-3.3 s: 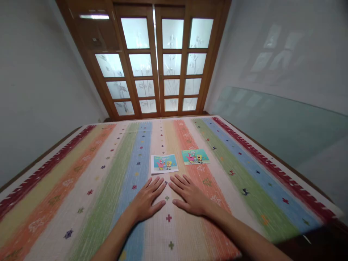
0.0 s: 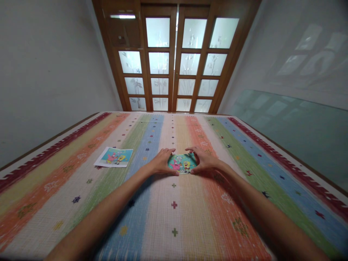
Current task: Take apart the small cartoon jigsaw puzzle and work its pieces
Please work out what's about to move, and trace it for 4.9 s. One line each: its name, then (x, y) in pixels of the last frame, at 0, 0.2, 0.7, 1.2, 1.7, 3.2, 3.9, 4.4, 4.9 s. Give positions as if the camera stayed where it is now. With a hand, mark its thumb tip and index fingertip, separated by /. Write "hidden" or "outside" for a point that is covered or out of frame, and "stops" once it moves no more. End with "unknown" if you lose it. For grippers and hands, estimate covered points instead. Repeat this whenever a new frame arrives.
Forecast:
small cartoon jigsaw puzzle: (182, 162) (181, 163) (181, 164) (179, 164) stops
left hand: (177, 176)/(177, 152) (176, 175)/(176, 152) (175, 174)/(176, 153) (175, 174)/(172, 160) (168, 162)/(170, 158) (168, 170)/(170, 156) (174, 166)/(172, 155) (174, 167)/(169, 160) (174, 167)/(171, 159)
right hand: (192, 173)/(184, 151) (189, 172)/(181, 150) (185, 167)/(181, 154) (185, 161)/(181, 152) (182, 154)/(180, 150) (181, 171)/(175, 151) (178, 161)/(179, 157) (179, 158)/(176, 154) (180, 166)/(176, 161)

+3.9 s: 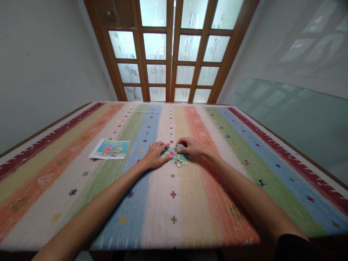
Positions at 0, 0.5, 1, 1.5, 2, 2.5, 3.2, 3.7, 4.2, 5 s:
small cartoon jigsaw puzzle: (175, 155) (176, 155) (174, 155) (176, 155) (174, 155) (170, 152) (169, 152) stops
left hand: (172, 157)/(171, 146) (172, 158)/(167, 151) (172, 158)/(170, 150) (171, 157)/(167, 153) (169, 151)/(169, 148) (166, 146)/(166, 144) (164, 146)/(164, 141) (166, 146)/(165, 141) (167, 146)/(164, 142) (166, 148)/(165, 147)
right hand: (177, 152)/(177, 148) (177, 148)/(174, 145) (178, 156)/(174, 152) (184, 159)/(180, 153) (183, 151)/(180, 150) (171, 157)/(170, 156) (172, 150)/(168, 150) (167, 149)/(166, 150) (168, 150)/(166, 148) (172, 148)/(166, 150)

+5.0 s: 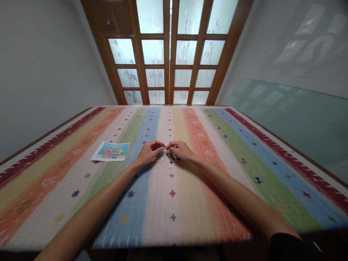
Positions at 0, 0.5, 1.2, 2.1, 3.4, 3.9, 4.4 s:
small cartoon jigsaw puzzle: (165, 154) (163, 155) (164, 156) (165, 156) (169, 156) (172, 155) (174, 154)
left hand: (165, 149)/(163, 148) (155, 150)/(157, 151) (156, 154)/(156, 154) (153, 151)/(153, 148) (159, 159)/(160, 150) (171, 162)/(167, 144) (168, 155)/(167, 152)
right hand: (171, 149)/(165, 151) (173, 151)/(166, 151) (172, 154)/(168, 152) (173, 149)/(171, 151) (174, 152)/(172, 155) (184, 155)/(180, 151) (182, 155)/(182, 157)

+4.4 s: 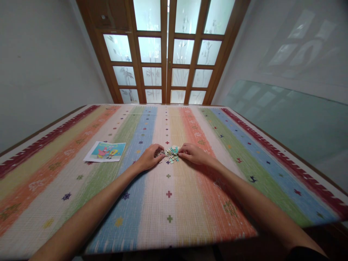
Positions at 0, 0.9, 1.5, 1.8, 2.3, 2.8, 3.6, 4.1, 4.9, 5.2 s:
left hand: (164, 155)/(164, 152) (159, 150)/(160, 150) (157, 150)/(157, 151) (158, 150)/(159, 151) (158, 152)/(159, 153) (156, 153)/(160, 155) (165, 155)/(168, 153) (165, 155)/(162, 146) (161, 168)/(156, 150) (174, 168)/(168, 146)
right hand: (179, 155)/(179, 157) (175, 150)/(177, 150) (178, 158)/(176, 159) (177, 150)/(174, 152) (177, 149)/(175, 150) (186, 159)/(186, 158) (176, 153)/(173, 152) (173, 151)/(172, 145) (176, 161)/(170, 149) (174, 162)/(173, 160)

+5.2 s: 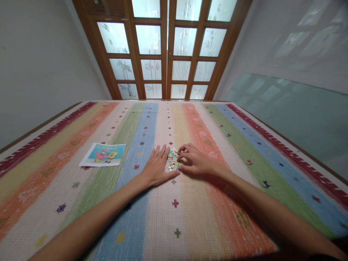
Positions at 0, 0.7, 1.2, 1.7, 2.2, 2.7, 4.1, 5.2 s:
left hand: (178, 172)/(171, 148) (166, 160)/(175, 154) (165, 160)/(172, 152) (171, 162)/(175, 154) (171, 163)/(171, 160) (172, 159)/(171, 159) (166, 159)/(169, 156) (169, 162)/(168, 148)
right hand: (179, 166)/(177, 163) (177, 169)/(176, 164) (177, 164)/(178, 161) (178, 152)/(179, 150) (179, 153)/(175, 149) (169, 151)/(169, 147) (179, 154)/(177, 154) (184, 149)/(177, 149)

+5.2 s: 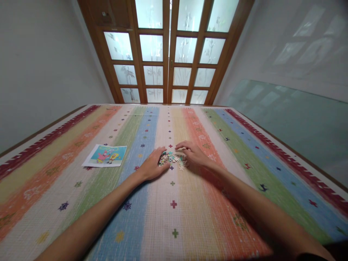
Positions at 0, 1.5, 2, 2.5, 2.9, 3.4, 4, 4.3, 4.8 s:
small cartoon jigsaw puzzle: (172, 159) (179, 158) (178, 158) (179, 158) (182, 159) (180, 155) (161, 156) (161, 158) (162, 146)
left hand: (169, 164)/(168, 150) (179, 159)/(179, 158) (178, 159)/(178, 159) (179, 159)/(178, 160) (185, 166)/(181, 149) (184, 157)/(182, 148) (157, 156)/(154, 145) (167, 171)/(158, 146) (165, 150)/(161, 140)
right hand: (183, 152)/(176, 151) (183, 157)/(179, 156) (182, 158)/(179, 157) (183, 159)/(181, 158) (187, 152)/(184, 150) (190, 152)/(186, 148) (170, 139)/(163, 143) (173, 137)/(165, 139) (171, 133)/(166, 137)

